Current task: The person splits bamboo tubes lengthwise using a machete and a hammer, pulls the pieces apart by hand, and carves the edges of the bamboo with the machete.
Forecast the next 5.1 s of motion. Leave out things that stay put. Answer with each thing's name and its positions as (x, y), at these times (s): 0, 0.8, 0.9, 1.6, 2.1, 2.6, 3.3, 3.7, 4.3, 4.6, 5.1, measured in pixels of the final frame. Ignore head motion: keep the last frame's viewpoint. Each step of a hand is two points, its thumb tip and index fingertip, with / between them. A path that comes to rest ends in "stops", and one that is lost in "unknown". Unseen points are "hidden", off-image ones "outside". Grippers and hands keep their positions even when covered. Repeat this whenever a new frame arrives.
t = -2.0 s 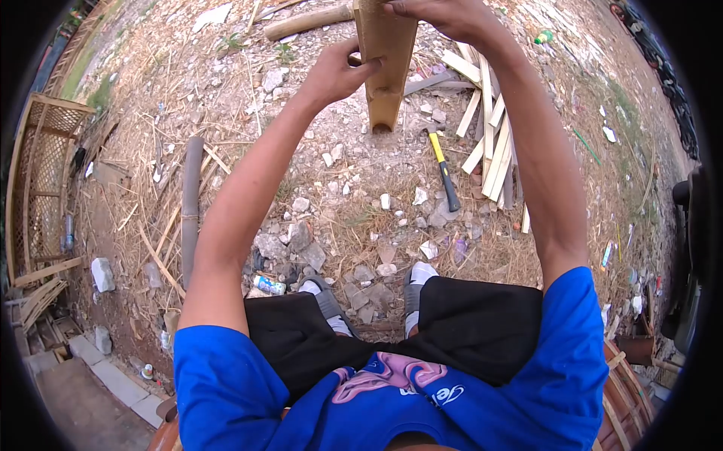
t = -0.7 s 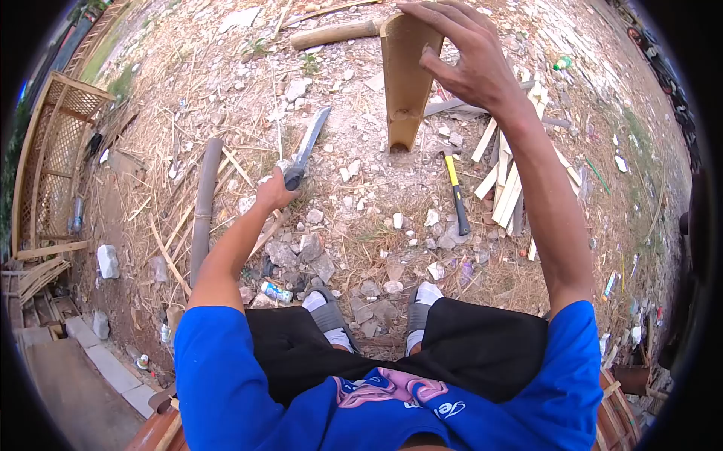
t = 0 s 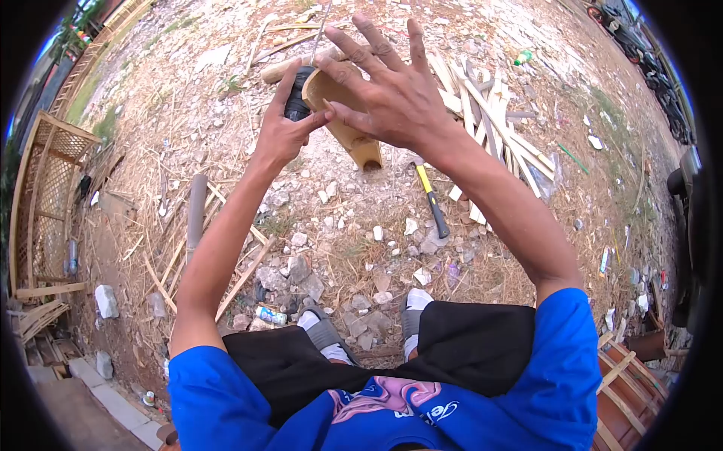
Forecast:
half-split bamboo tube: (348, 124) (364, 116) (364, 117) (388, 100) (398, 102) (398, 104) (395, 111) (396, 107) (401, 79) (402, 112) (408, 91)
machete with black wrapped handle: (310, 65) (348, 45) (344, 50) (496, 41) (429, 91) (423, 94) (422, 100) (415, 105) (466, 87) (448, 108) (494, 83)
left hand: (336, 114)/(299, 62) (352, 101)/(346, 80) (352, 104)/(348, 92) (384, 78)/(368, 81) (391, 84)/(376, 83) (390, 87)/(374, 85) (401, 125)/(408, 83) (396, 127)/(409, 89) (417, 79)/(420, 48) (406, 140)/(404, 84) (428, 70)/(436, 47)
right hand: (334, 102)/(322, 56) (337, 64)/(325, 77) (334, 67)/(325, 81) (487, 58)/(471, 61) (422, 130)/(428, 135) (408, 133)/(416, 138) (423, 156)/(429, 141) (415, 158)/(422, 148) (451, 114)/(447, 120) (440, 142)/(444, 142) (486, 96)/(466, 94)

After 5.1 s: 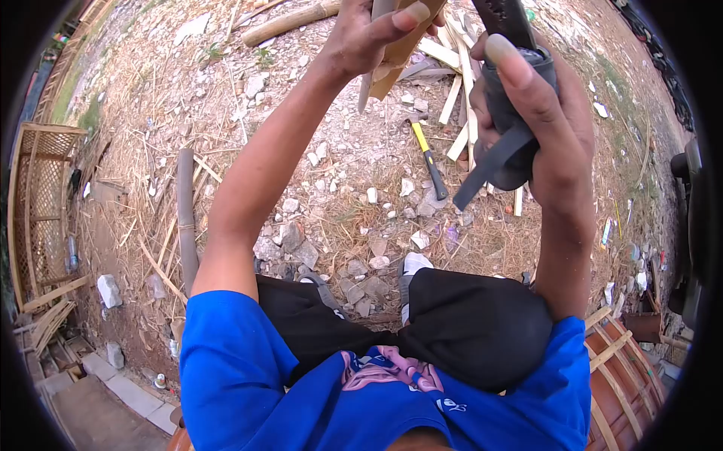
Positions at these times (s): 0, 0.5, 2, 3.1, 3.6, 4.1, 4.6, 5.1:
half-split bamboo tube: (395, 43) (391, 71) (405, 14) (390, 64) (393, 39) (381, 61) (387, 57) (386, 60)
machete with black wrapped handle: (508, 34) (423, 62) (499, 25) (407, 73) (489, 37) (387, 82) (394, 82) (393, 85)
left hand: (420, 17)/outside (393, 102)/(399, 58) (431, 34)/(432, 7) (393, 105)/(396, 86) (427, 40)/(419, 9) (365, 124)/(356, 78) (386, 110)/(389, 87) (369, 124)/(371, 89)
right hand: (499, 49)/(470, 46) (419, 105)/(426, 100) (473, 53)/(457, 72) (404, 126)/(404, 133) (454, 54)/(454, 82) (389, 129)/(397, 135) (397, 124)/(405, 128) (387, 129)/(390, 133)

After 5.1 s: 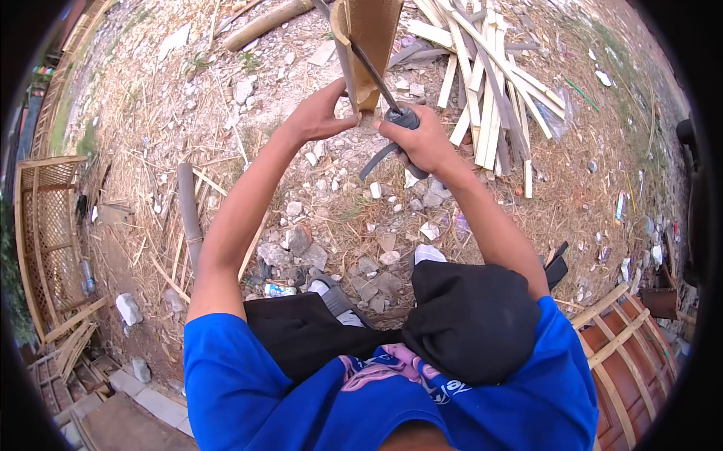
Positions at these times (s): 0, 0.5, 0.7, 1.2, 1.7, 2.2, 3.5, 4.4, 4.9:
half-split bamboo tube: (368, 51) (364, 64) (360, 67) (357, 72) (365, 72) (354, 70) (341, 54) (350, 59) (360, 56)
machete with black wrapped handle: (377, 79) (376, 89) (368, 92) (373, 93) (374, 98) (413, 51) (353, 80) (363, 91) (372, 90)
left hand: (360, 120)/(358, 83) (367, 111)/(369, 94) (363, 115)/(367, 98) (358, 121)/(367, 107) (366, 119)/(369, 103) (293, 109)/(287, 86) (329, 8)/outside (311, 66)/(371, 3) (314, 52)/(328, 24)
right hand: (376, 129)/(381, 130) (378, 143)/(381, 143) (369, 145)/(385, 151) (387, 156)/(399, 158) (375, 156)/(391, 161) (388, 82)/(399, 97) (353, 127)/(360, 126) (382, 144)/(383, 134) (382, 141)/(382, 130)

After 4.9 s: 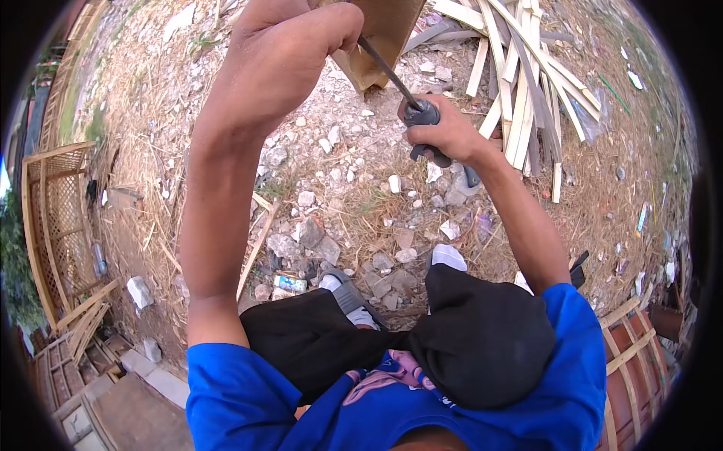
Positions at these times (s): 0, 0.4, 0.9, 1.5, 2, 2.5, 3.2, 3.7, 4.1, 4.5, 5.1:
half-split bamboo tube: (382, 39) (402, 42) outside (348, 35) (354, 41) (357, 42) (353, 38) (372, 42) (369, 37) (375, 54) (375, 47)
machete with black wrapped handle: (395, 79) (397, 93) outside (364, 74) (367, 64) (384, 60) (383, 52) (386, 59) (373, 78) (387, 79) (400, 74)
left hand: (317, 36)/outside (379, 54)/outside unknown
right hand: (406, 141)/(406, 127) (392, 150)/(396, 143) (495, 42)/(463, 60) (365, 125)/(374, 132) (359, 114)/(367, 116) (399, 113)/(401, 107) (369, 103)/(378, 98) (384, 104)/(397, 112) (370, 133)/(380, 135) (391, 135)/(397, 132) (421, 120)/(417, 110)

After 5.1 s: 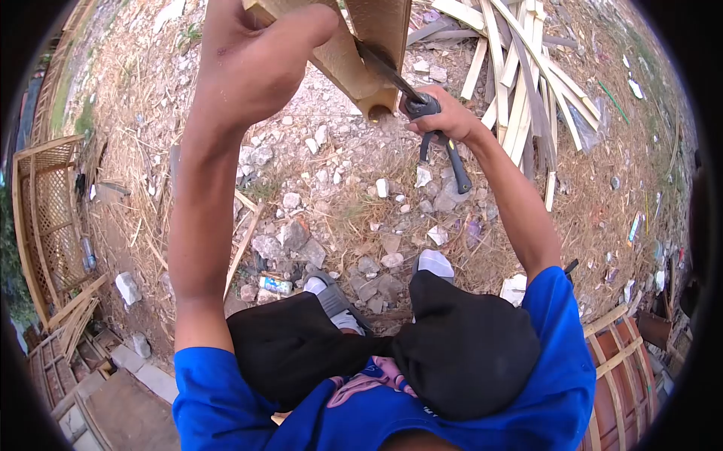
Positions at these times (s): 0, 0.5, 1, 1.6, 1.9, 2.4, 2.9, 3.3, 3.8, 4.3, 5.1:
half-split bamboo tube: (364, 51) (388, 30) (421, 30) (375, 61) (387, 69) (378, 76) (409, 89) (395, 122) (382, 113) (315, 155) (327, 170)
machete with black wrapped handle: (392, 77) (391, 84) (410, 81) (380, 99) (394, 103) (396, 100) (414, 132) (398, 148) (380, 158) (365, 152) (358, 159)
left hand: (316, 16)/outside outside unknown
right hand: (412, 128)/(408, 116) (378, 130)/(386, 118) (394, 123)/(400, 129) (371, 144)/(380, 144) (396, 158)/(402, 152) (407, 155)/(414, 148) (420, 188)/(424, 179) (399, 197)/(405, 191) (374, 201)/(386, 185) (389, 232)/(394, 198) (370, 220)/(382, 201)

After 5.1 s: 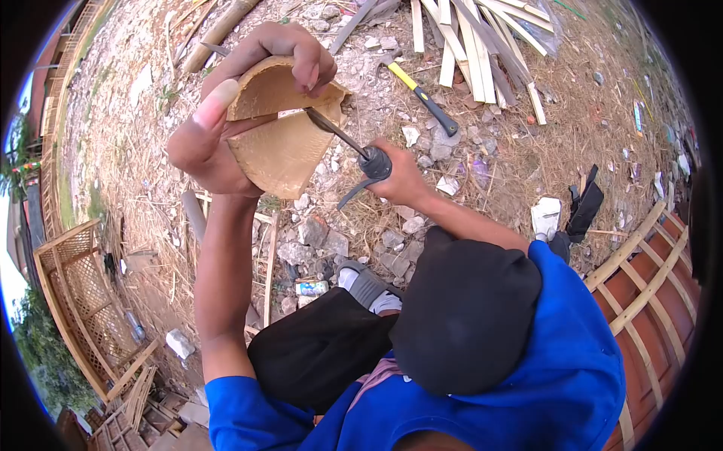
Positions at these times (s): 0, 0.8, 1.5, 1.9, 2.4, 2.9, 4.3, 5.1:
half-split bamboo tube: (287, 124) (254, 67) (232, 27) (243, 35) (258, 48) (262, 58) (234, 71) (200, 92)
machete with black wrapped handle: (333, 129) hidden (269, 31) (300, 56) (326, 79) (319, 85) (322, 81) (349, 108)
right hand: (364, 180)/(369, 158) outside (302, 90)/(305, 76) unknown

